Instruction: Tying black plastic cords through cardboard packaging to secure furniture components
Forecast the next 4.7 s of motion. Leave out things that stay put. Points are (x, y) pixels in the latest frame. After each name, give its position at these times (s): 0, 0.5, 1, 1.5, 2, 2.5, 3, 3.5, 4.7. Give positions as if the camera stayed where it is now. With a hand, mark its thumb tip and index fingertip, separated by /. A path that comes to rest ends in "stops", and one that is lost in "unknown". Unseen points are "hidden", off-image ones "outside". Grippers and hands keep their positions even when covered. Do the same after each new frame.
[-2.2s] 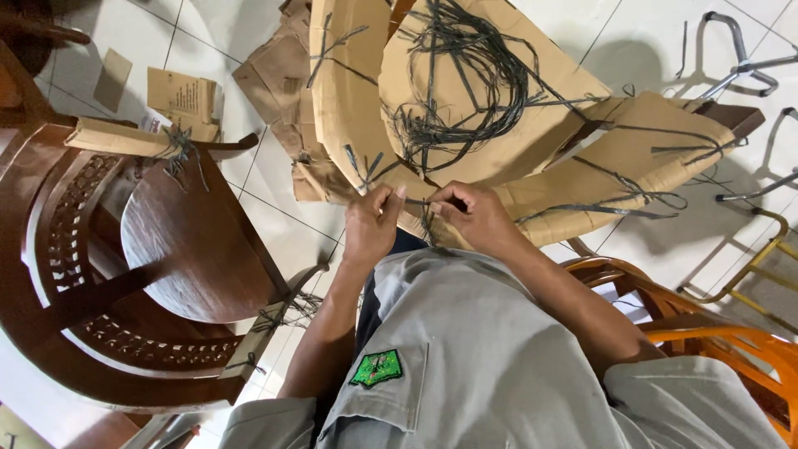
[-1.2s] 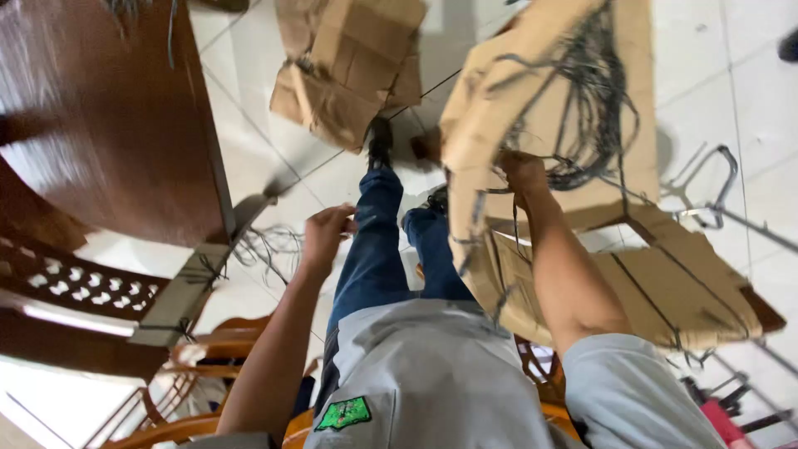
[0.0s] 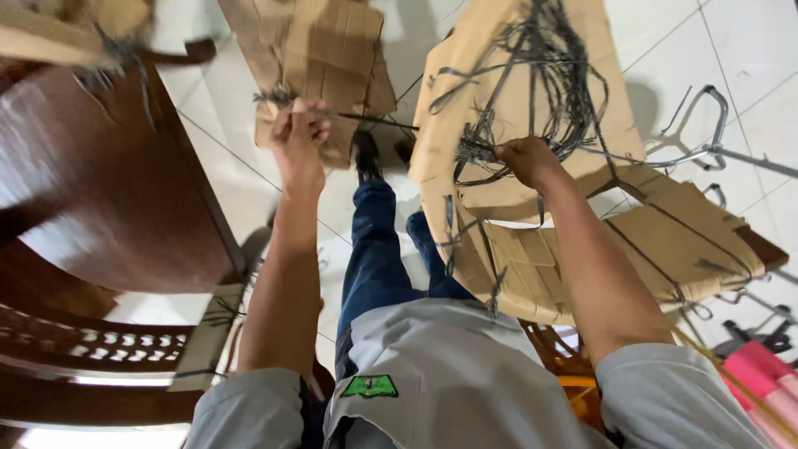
black plastic cord: (368, 120) (447, 181) (453, 183) (463, 172) (478, 172) (447, 161) stops
left hand: (300, 102)/(317, 106) (428, 169)/(423, 182) (441, 191)/(449, 185) (433, 179)/(439, 176) (440, 171)/(449, 165) (431, 160)/(436, 168) (445, 164)/(431, 163) (438, 154)/(420, 159) (421, 173)/(424, 165)
right hand: (492, 154)/(491, 160) (487, 196)/(480, 194) (461, 196)/(465, 193) (486, 181)/(483, 189) (515, 179)/(509, 184) (477, 183)/(473, 147) (452, 181)/(463, 170) (451, 188)/(453, 174) (443, 179)/(439, 176)

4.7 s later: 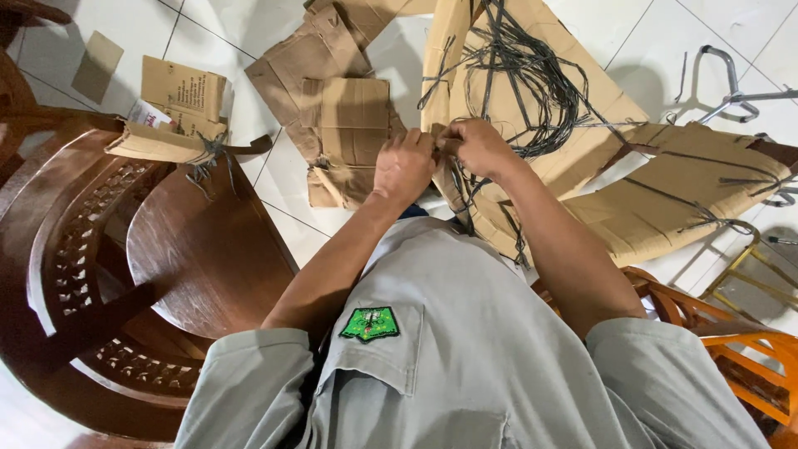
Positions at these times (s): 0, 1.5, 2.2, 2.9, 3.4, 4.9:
left hand: (427, 154)/(426, 146) (419, 149)/(402, 154) (441, 146)/(444, 139) (440, 138)/(435, 136) (436, 141)/(424, 109) (421, 146)/(427, 141)
right hand: (442, 149)/(440, 151) (468, 132)/(474, 143) (476, 137)/(474, 150) (450, 134)/(444, 133) (443, 135)/(444, 133) (442, 143)/(438, 144)

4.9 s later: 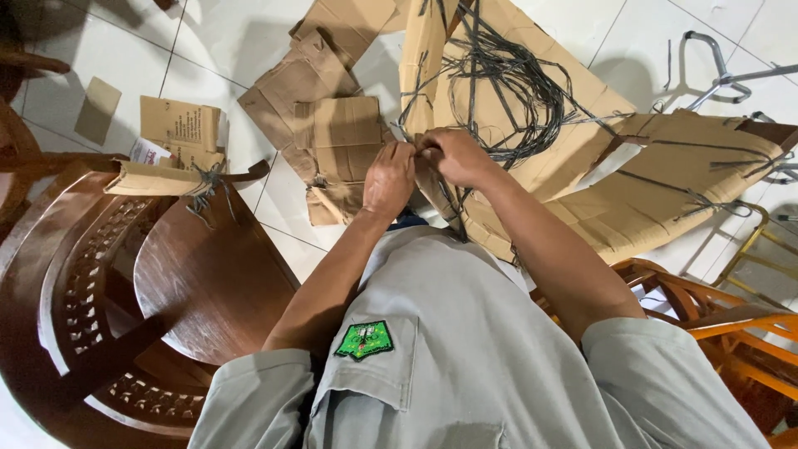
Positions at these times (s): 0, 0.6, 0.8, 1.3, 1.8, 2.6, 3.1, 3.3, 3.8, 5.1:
left hand: (407, 159)/(412, 153) (412, 160)/(412, 161) (414, 163)/(415, 165) (408, 165)/(412, 156) (410, 161)/(412, 160) (410, 174)/(409, 166) (414, 169)/(406, 166) (412, 163)/(406, 169) (421, 168)/(396, 150) (430, 138)/(414, 133)
right hand: (427, 154)/(423, 155) (425, 158)/(424, 158) (425, 157)/(422, 157) (427, 154)/(428, 155) (424, 156)/(425, 158) (429, 147)/(425, 137) (432, 152)/(436, 147) (431, 146)/(439, 148) (472, 164)/(471, 164) (524, 171)/(518, 159)

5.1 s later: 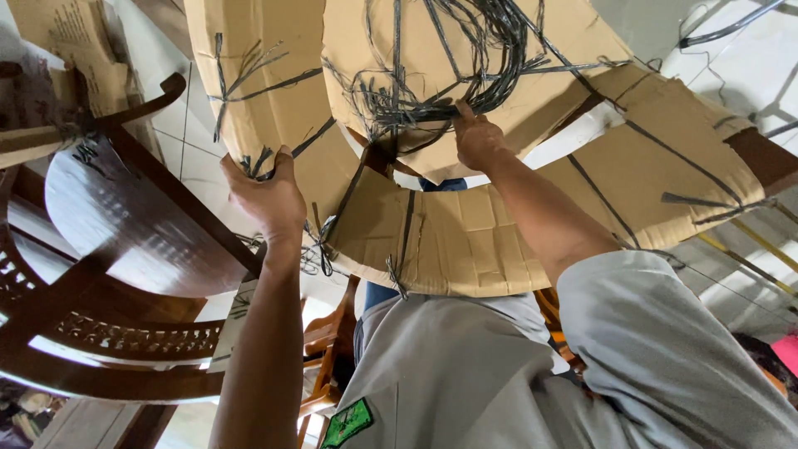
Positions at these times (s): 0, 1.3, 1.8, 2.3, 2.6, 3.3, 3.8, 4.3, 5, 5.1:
black plastic cord: (459, 112) (581, 330) outside (673, 393) (729, 337) (449, 323) (492, 307) (503, 294) (525, 368) (526, 340)
bundle of black plastic cords: (449, 69) (449, 69) (437, 109) (459, 158) (483, 189) outside stops
left hand: (282, 148)/(255, 145) (309, 223)/(271, 196) (482, 276)/(475, 242) (556, 273)/(604, 219) (489, 218)/(495, 230) (402, 288)/(445, 302) (481, 288)/(487, 271) (416, 240)/(422, 246) (520, 379)/(523, 369) (499, 365)/(496, 356)
right hand: (460, 142)/(458, 122) (670, 412)/(632, 322) outside outside outside (467, 337)/(453, 315) (522, 381)/(491, 358) (665, 353)/(618, 321) (543, 379)/(516, 350) (554, 344)/(551, 319)

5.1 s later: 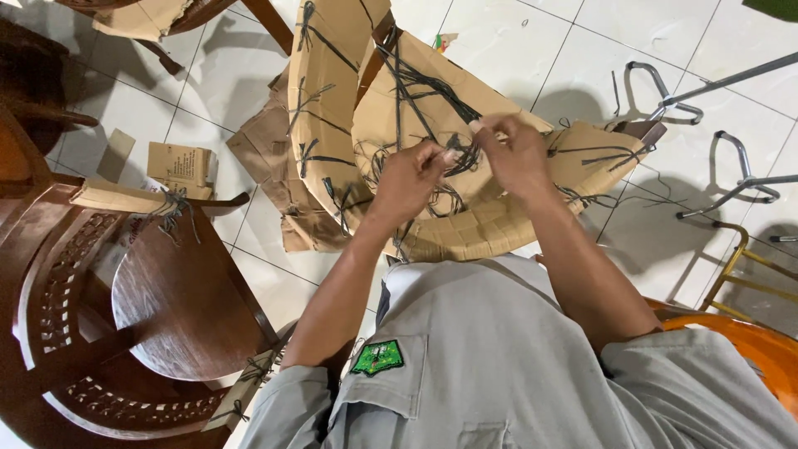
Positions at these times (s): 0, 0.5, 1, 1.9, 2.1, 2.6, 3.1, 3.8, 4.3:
black plastic cord: (461, 140) (440, 140) (430, 144) (484, 145) (466, 154) (438, 200) (452, 178) (482, 193) (440, 187)
left hand: (449, 161)/(450, 170) (403, 141)/(394, 159) (318, 145)/(323, 160) (307, 181)/(314, 200) (260, 204)/(272, 224) (411, 213)/(402, 226) (435, 197)/(435, 198) (465, 226)/(472, 238) (438, 312)/(451, 312)
right hand: (476, 134)/(476, 134) (477, 134)/(482, 139) (538, 126)/(542, 134) (690, 73)/(675, 94) (715, 69)/(713, 99) (486, 177)/(473, 127) (476, 159)/(483, 160) (509, 157)/(505, 158) (454, 167)/(450, 168)

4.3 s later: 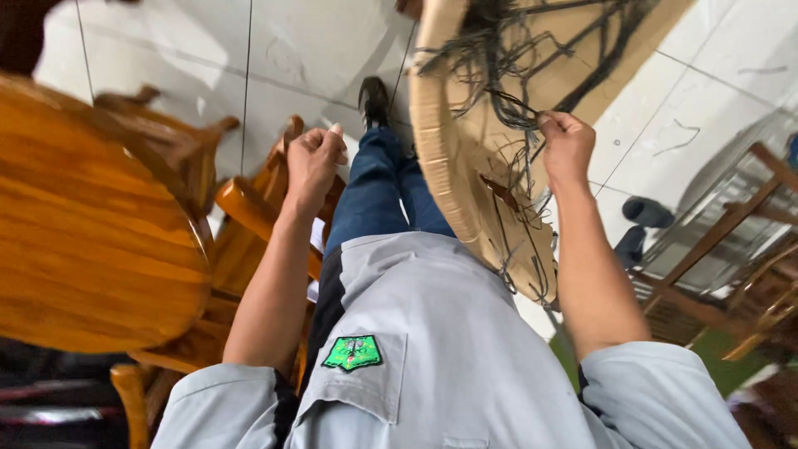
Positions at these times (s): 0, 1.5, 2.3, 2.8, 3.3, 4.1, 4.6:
black plastic cord: (511, 102) (445, 129) (488, 149) (488, 185) (476, 192) (479, 176) (490, 174)
left hand: (338, 129)/(343, 148) (436, 121)/(439, 133) (430, 189)/(427, 195) (479, 178)/(466, 188) (469, 191)/(474, 186) (467, 169)/(464, 179) (465, 167)/(463, 176)
right hand: (542, 121)/(541, 114) (455, 140)/(455, 142) (503, 164)/(493, 170) (506, 207)/(502, 210) (493, 209)/(489, 214) (503, 187)/(503, 182) (533, 162)/(523, 183)

